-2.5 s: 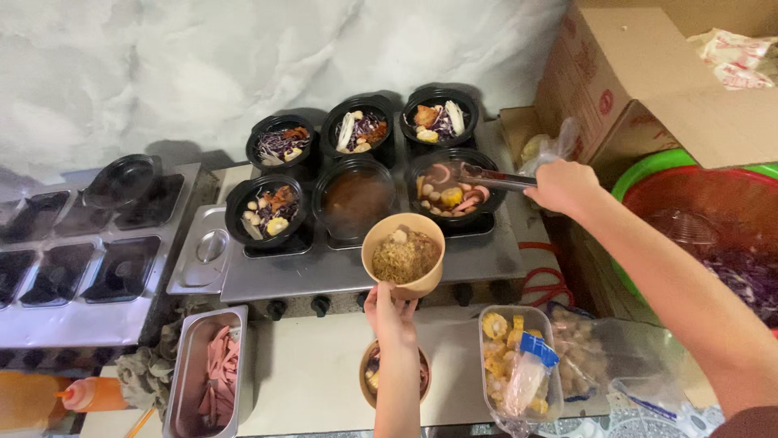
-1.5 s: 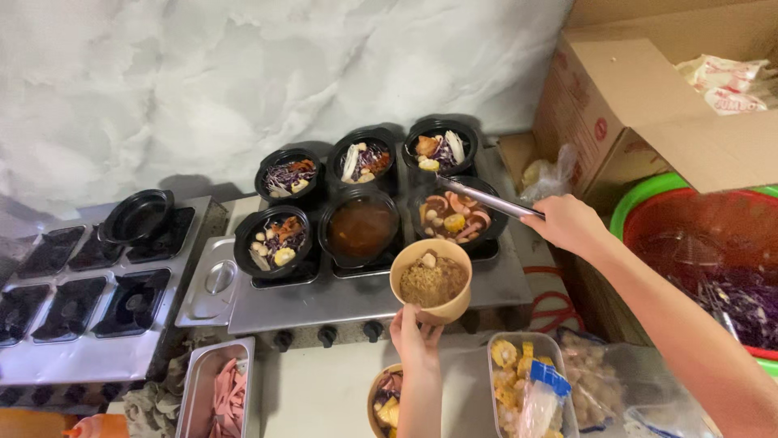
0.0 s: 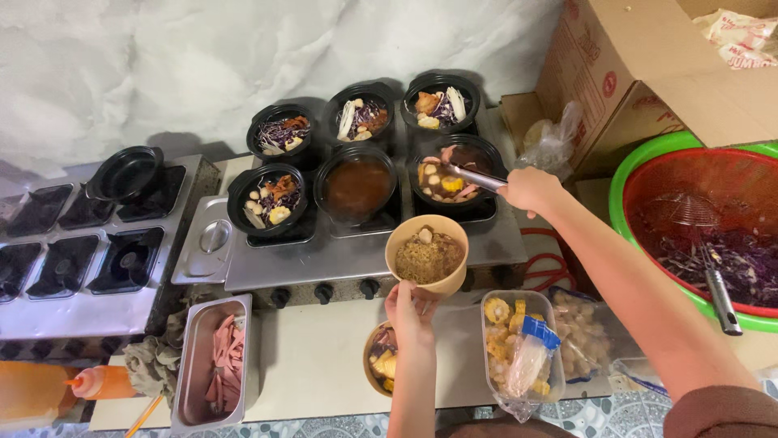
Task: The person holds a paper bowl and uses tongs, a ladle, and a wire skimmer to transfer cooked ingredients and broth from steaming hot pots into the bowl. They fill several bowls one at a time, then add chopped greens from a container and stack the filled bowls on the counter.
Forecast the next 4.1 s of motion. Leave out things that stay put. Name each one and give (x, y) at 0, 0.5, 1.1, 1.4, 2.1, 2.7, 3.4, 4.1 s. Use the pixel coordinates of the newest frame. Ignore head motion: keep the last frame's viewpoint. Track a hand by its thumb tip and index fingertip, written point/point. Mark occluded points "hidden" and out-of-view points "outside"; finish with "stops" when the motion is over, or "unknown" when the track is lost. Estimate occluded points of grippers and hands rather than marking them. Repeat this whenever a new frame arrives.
brown paper bowl: (427, 257) (429, 250) (424, 227) (424, 221) (433, 218) (430, 229) (420, 252) (423, 251)
metal tongs: (484, 180) (499, 179) (512, 164) (514, 171) (510, 213) (520, 180) (488, 175) (496, 181)
left hand: (410, 284)/(404, 285) (413, 275)/(403, 278) (410, 249)/(397, 254) (409, 242)/(398, 247) (416, 242)/(402, 246) (414, 253)/(402, 257) (404, 279)/(393, 281) (407, 278)/(395, 281)
right hand: (500, 190)/(518, 198) (518, 188)/(531, 203) (535, 179)/(544, 197) (536, 185)/(547, 202) (553, 229)/(580, 227) (558, 191)/(577, 194) (511, 185)/(522, 166) (519, 192)/(533, 182)

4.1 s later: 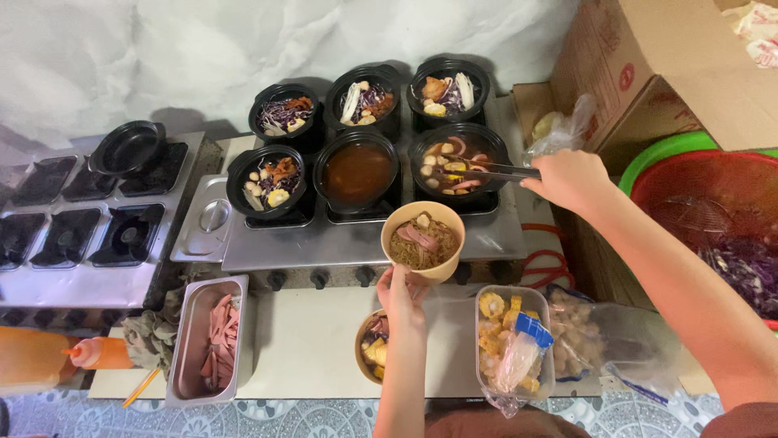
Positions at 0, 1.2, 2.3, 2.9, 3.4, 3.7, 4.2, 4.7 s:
brown paper bowl: (423, 241) (436, 250) (430, 302) (418, 313) (416, 313) (422, 313) (452, 295) (478, 275)
metal tongs: (501, 173) (517, 207) (536, 314) (520, 330) (489, 319) (510, 337) (537, 356) (537, 356)
wire skimmer: (708, 253) (708, 253) (708, 253) (708, 253) (708, 253) (708, 253) (708, 253) (681, 246)
left hand: (405, 267)/(393, 269) (418, 275)/(416, 275) (415, 344)/(407, 342) (403, 352)/(394, 349) (409, 356)/(398, 351) (413, 357)/(400, 355) (439, 337)/(428, 334) (464, 316)/(456, 316)
right hand: (524, 185)/(540, 176) (541, 242)/(552, 243) (559, 331)/(586, 331) (539, 360)/(546, 344) (498, 366)/(514, 329) (513, 368)/(527, 334) (597, 331)/(606, 319) (652, 287)/(670, 260)

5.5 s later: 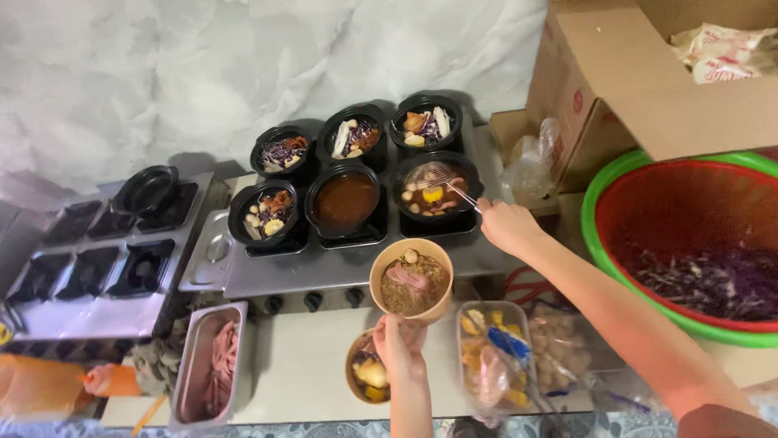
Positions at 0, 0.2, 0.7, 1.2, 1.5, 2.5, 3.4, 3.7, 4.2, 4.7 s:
brown paper bowl: (411, 280) (407, 276) (413, 270) (411, 273) (407, 275) (404, 275) (394, 263) (402, 257) (410, 238) (415, 206)
wire skimmer: (467, 197) (468, 206) (472, 185) (475, 192) (472, 175) (480, 217) (482, 213) (492, 213) (492, 193) (493, 176)
left hand: (399, 314)/(392, 318) (391, 310)/(387, 309) (394, 301)/(387, 298) (391, 304)/(386, 301) (389, 311)/(382, 310) (389, 310)/(381, 311) (381, 289)/(374, 294) (386, 281)/(377, 286) (392, 257)/(381, 263) (396, 214)/(386, 225)
right hand: (488, 220)/(487, 205) (501, 233)/(498, 217) (507, 210)/(503, 187) (519, 214)/(519, 201) (517, 195)/(514, 179) (509, 231)/(511, 246) (514, 226)/(505, 240) (527, 227)/(516, 240) (534, 209)/(521, 223) (545, 192)/(526, 209)

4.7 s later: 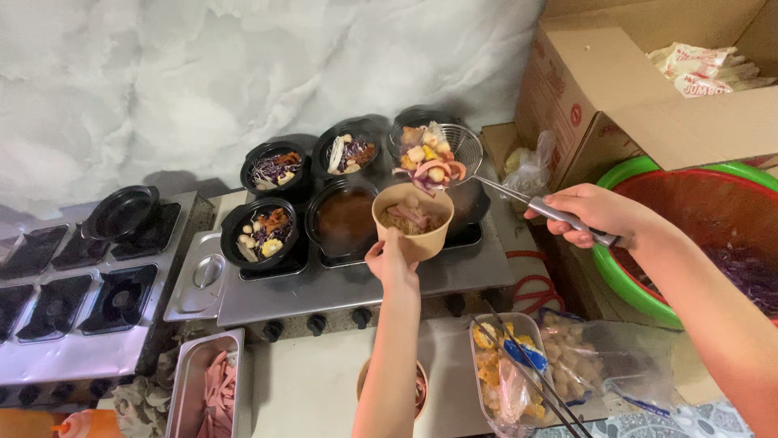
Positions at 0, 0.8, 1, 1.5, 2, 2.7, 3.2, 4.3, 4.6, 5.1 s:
brown paper bowl: (412, 220) (433, 215) (433, 222) (411, 239) (394, 292) (413, 294) (408, 296) (416, 259) (415, 231) (422, 219)
wire skimmer: (501, 189) (496, 204) (500, 204) (507, 175) (465, 212) (481, 189) (471, 224) (500, 209) (514, 195) (523, 193)
left hand: (393, 229)/(382, 240) (411, 231)/(406, 239) (415, 240)/(411, 245) (390, 260)/(384, 267) (375, 325)/(368, 323) (392, 326)/(380, 325) (387, 329)/(377, 330) (391, 280)/(388, 282) (392, 245)/(379, 253) (404, 227)/(392, 241)
right hand: (548, 203)/(528, 220) (540, 239)/(551, 238) (548, 247)/(556, 229) (549, 211)/(550, 226) (490, 237)/(500, 230) (505, 206)/(521, 207) (492, 230)/(496, 247) (537, 222)/(523, 238) (566, 212)/(549, 229) (582, 211)/(566, 230)

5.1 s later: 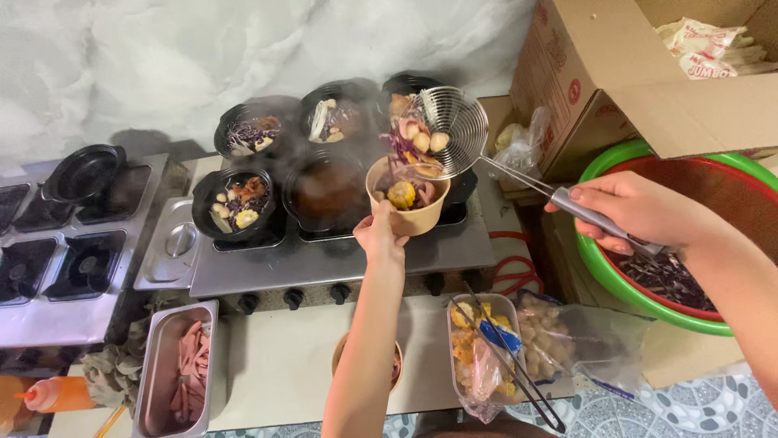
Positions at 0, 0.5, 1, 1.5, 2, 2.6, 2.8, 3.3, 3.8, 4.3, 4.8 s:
brown paper bowl: (407, 193) (423, 194) (419, 204) (414, 209) (422, 204) (373, 248) (337, 284) (332, 306) (339, 304) (333, 301) (332, 266)
wire skimmer: (512, 173) (497, 188) (501, 198) (494, 207) (507, 206) (464, 201) (406, 182) (397, 179) (385, 201) (389, 201) (401, 184)
left hand: (388, 201)/(376, 214) (399, 211)/(383, 220) (393, 226)/(382, 232) (390, 235)/(376, 240) (399, 234)/(383, 238) (348, 284)/(339, 285) (314, 321)/(306, 320) (307, 342)/(302, 339) (314, 340)/(310, 336) (313, 339)/(307, 338) (314, 299)/(307, 301)
right hand: (570, 195)/(551, 213) (550, 230)/(555, 217) (560, 248)/(554, 219) (556, 254)/(549, 226) (567, 255)/(561, 229) (508, 243)/(488, 248) (439, 218)/(440, 213) (415, 205)/(424, 202) (403, 215)/(414, 233) (412, 214)/(405, 222) (427, 201)/(417, 209)

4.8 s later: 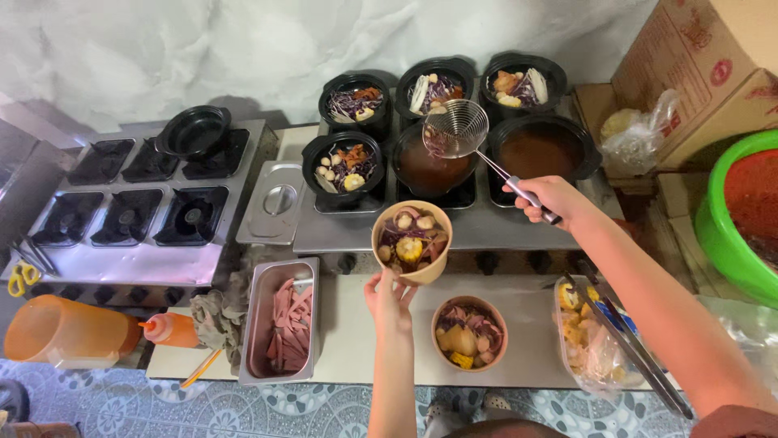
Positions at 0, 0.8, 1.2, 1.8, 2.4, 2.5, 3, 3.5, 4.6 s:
brown paper bowl: (412, 241) (410, 235) (435, 252) (440, 302) (457, 342) (451, 350) (389, 320) stops
wire skimmer: (492, 164) (510, 168) (524, 251) (522, 337) (541, 359) (542, 359) (493, 339) (473, 334) (498, 370)
left hand: (394, 271)/(383, 274) (392, 260)/(381, 267) (415, 282)/(402, 284) (415, 332)/(401, 327) (428, 367)/(415, 359) (423, 373)/(409, 367) (378, 329)/(367, 329) (384, 328)/(381, 324) unknown
right hand: (519, 184)/(506, 191) (554, 199)/(535, 205) (596, 300)/(567, 303) (576, 416)/(575, 383) outside/(595, 422) outside/(571, 431) (528, 405)/(501, 390) (495, 395)/(473, 381) outside/(492, 421)

